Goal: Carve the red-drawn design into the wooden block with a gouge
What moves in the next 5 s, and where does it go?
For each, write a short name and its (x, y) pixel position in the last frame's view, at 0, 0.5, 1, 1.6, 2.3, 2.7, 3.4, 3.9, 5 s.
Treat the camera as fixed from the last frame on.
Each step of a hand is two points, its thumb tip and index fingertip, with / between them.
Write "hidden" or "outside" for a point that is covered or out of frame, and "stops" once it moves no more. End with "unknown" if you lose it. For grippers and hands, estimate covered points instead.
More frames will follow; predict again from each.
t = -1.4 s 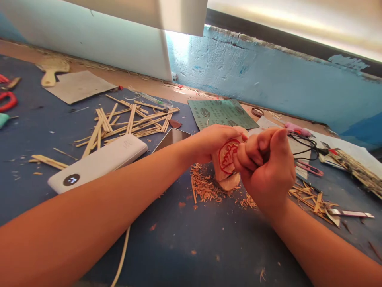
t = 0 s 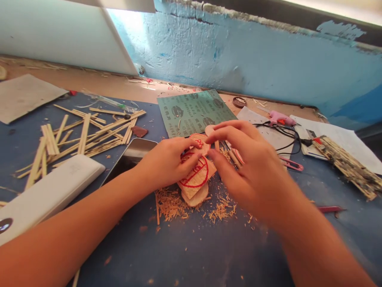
gouge with pale wooden handle: (235, 159) (235, 159) (235, 159) (235, 159) (235, 159) (237, 164) (240, 173) (236, 170) (229, 188)
flat dark red metal tool: (327, 210) (308, 197) (285, 182) (251, 156) (245, 160) hidden hidden (245, 164) (245, 164)
left hand: (201, 154)/(202, 151) (200, 154)/(201, 149) (200, 157)/(202, 155) (201, 157)/(200, 156) (201, 157)/(202, 155) (200, 159)/(201, 156) (200, 158)/(200, 154) (201, 159)/(200, 156) (195, 202)/(206, 156)
right hand: (214, 151)/(207, 142) (317, 218)/(309, 214) (270, 190)/(261, 182) (242, 160)/(238, 154) (238, 168)/(230, 153) (237, 171)/(229, 155) (240, 171)/(233, 157) (236, 175)/(235, 173) (237, 199)/(213, 190)

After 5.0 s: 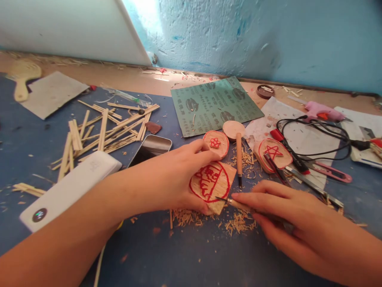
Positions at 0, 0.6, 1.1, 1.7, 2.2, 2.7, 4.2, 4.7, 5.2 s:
wooden block with red circular design: (211, 183) (211, 185) (212, 185) (211, 184) (207, 184) (208, 184) (208, 184) (212, 183) (218, 179)
gouge with pale wooden handle: (257, 210) (249, 216) (244, 218) (245, 217) (252, 220) (247, 223) hidden (230, 209) hidden
left hand: (210, 212)/(223, 158) (210, 217)/(220, 160) (213, 220)/(218, 163) (212, 221)/(220, 161) (217, 191)/(209, 172) (220, 191)/(207, 174) (221, 191)/(209, 173) (219, 194)/(210, 164) (226, 185)/(223, 161)
right hand: (260, 216)/(232, 201) (262, 220)/(232, 211) (270, 231)/(231, 210) (256, 219)/(230, 212) (253, 221)/(229, 211) (250, 219)/(232, 227) unknown

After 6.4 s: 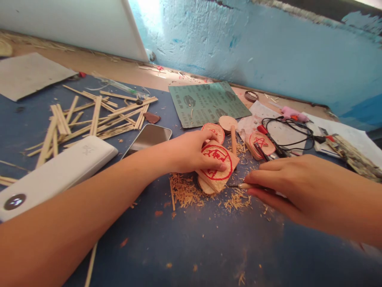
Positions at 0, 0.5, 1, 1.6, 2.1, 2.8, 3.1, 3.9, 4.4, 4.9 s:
wooden block with red circular design: (215, 165) (216, 166) (214, 166) (212, 167) (209, 168) stops
left hand: (229, 168)/(216, 151) (226, 169)/(216, 150) (225, 168)/(216, 151) (229, 175)/(206, 154) (218, 193)/(215, 149) (215, 194)/(213, 155) (211, 194)/(212, 153) (214, 196)/(210, 157) stops
right hand: (252, 186)/(260, 196) (248, 184)/(244, 192) (251, 187)/(243, 187) (253, 188)/(239, 182) (253, 188)/(239, 183) (253, 189)/(238, 183) (251, 189)/(236, 183) (250, 181)/(238, 187) (256, 180)/(239, 186) (268, 184)/(241, 179)

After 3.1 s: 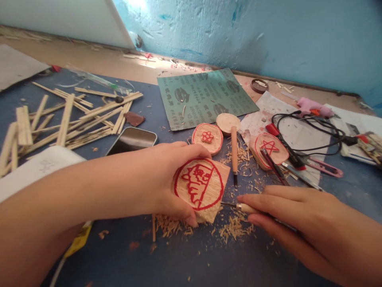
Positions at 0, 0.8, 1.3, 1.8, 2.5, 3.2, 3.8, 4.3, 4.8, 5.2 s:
gouge with pale wooden handle: (266, 214) (267, 219) (265, 220) (262, 217) (260, 218) (305, 216) (302, 217) (285, 190) (284, 193) (301, 229)
right hand: (257, 220)/(236, 208) (255, 214)/(238, 214) (264, 215)/(239, 214) (282, 224)/(243, 206) (272, 221)/(241, 209) (276, 235)/(278, 219) (267, 215)/(256, 216) (258, 197)/(250, 198) (257, 202)/(245, 200) (278, 234)/(257, 239)

